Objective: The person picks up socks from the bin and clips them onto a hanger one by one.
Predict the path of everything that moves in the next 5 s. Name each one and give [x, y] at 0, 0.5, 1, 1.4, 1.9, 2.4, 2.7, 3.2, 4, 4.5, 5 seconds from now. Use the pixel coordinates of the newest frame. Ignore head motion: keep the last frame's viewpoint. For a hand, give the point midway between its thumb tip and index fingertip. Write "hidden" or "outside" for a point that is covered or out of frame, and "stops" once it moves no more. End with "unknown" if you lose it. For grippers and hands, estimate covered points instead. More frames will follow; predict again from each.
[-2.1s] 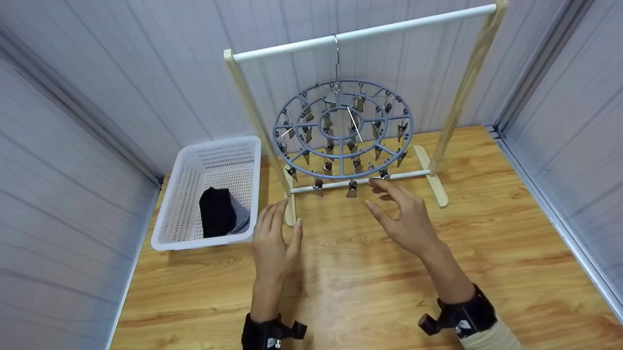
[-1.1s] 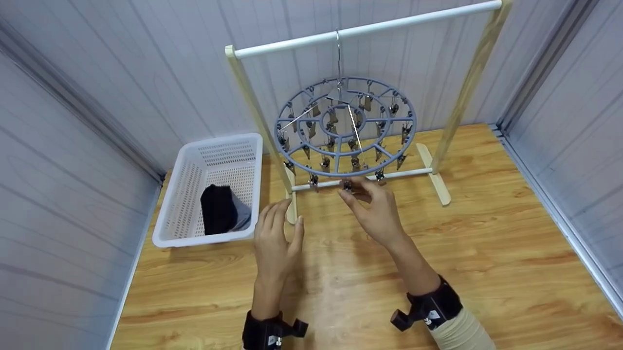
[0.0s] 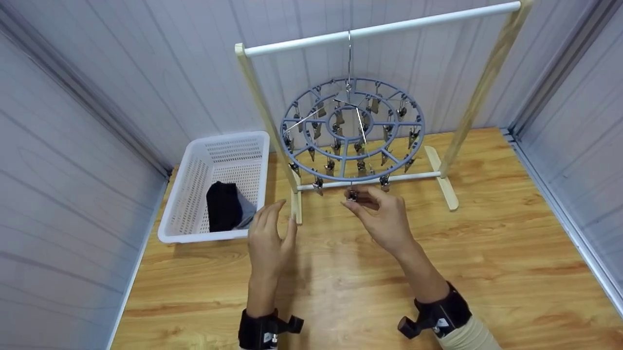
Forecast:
black sock: [224, 206] [224, 206] [224, 206] [224, 206] [224, 206] [224, 206] [224, 206] [224, 206] [215, 199] stops
left hand: [285, 207] [260, 191] [247, 182] [231, 178] [218, 175] [218, 178] [220, 180] [216, 183] [215, 194] [216, 196] [218, 186]

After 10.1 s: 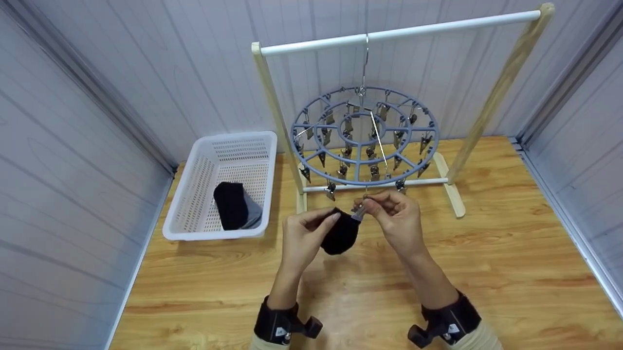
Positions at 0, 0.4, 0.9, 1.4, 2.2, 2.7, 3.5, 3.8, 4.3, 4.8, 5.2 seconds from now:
black sock: [341, 233] [343, 234] [340, 234] [338, 234] [335, 230] [321, 226] [308, 226] [304, 225] [305, 226] [309, 228] [310, 224]
left hand: [335, 210] [338, 212] [336, 211] [335, 210] [330, 208] [317, 204] [299, 200] stops
right hand: [362, 200] [358, 201] [351, 204] [348, 205] [343, 203] [347, 205] [360, 201] [355, 202] [354, 196] [352, 192] [356, 191]

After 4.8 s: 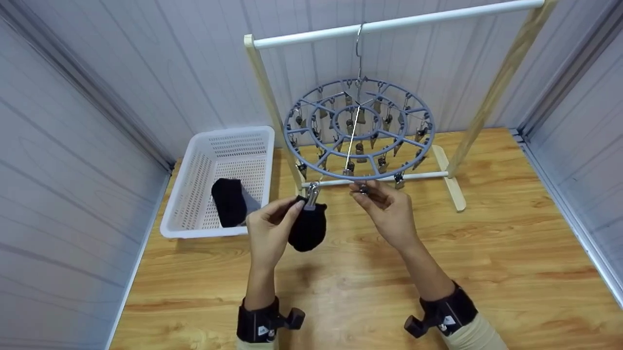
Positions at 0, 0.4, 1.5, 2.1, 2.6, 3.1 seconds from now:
black sock: [308, 227] [309, 223] [331, 204] stops
left hand: [297, 199] [297, 198] [294, 197] [291, 198] [283, 195] [262, 177]

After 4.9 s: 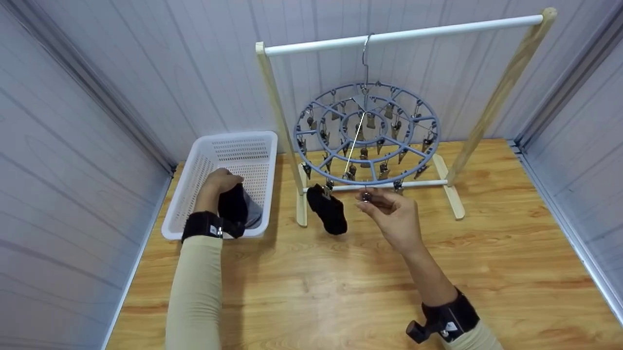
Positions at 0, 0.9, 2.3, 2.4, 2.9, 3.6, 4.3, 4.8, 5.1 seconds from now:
black sock: [234, 205] [232, 199] [236, 199] [236, 199] [234, 194] [236, 195] [238, 181] [249, 185] [260, 195]
left hand: [235, 178] [231, 181] [227, 183] [228, 181] [226, 176] [228, 169] [226, 157] [235, 161] [248, 172]

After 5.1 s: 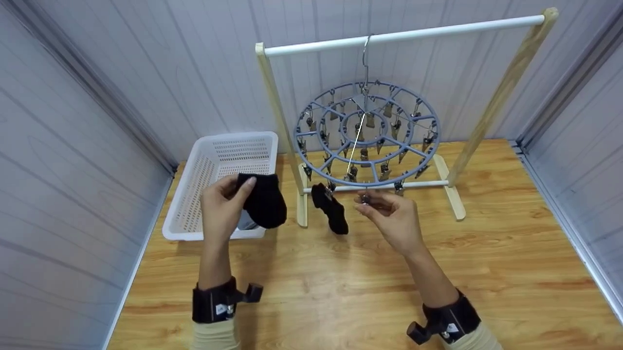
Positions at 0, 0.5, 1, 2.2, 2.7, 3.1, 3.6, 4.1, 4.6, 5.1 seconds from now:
black sock: [264, 200] [288, 217] [303, 224] [329, 234] [332, 234] [331, 232] [337, 237] [339, 237] [340, 238] [344, 236]
left hand: [250, 177] [276, 195] [292, 203] [321, 213] [326, 211] [329, 211] [331, 211] [333, 212] [336, 212] [338, 213]

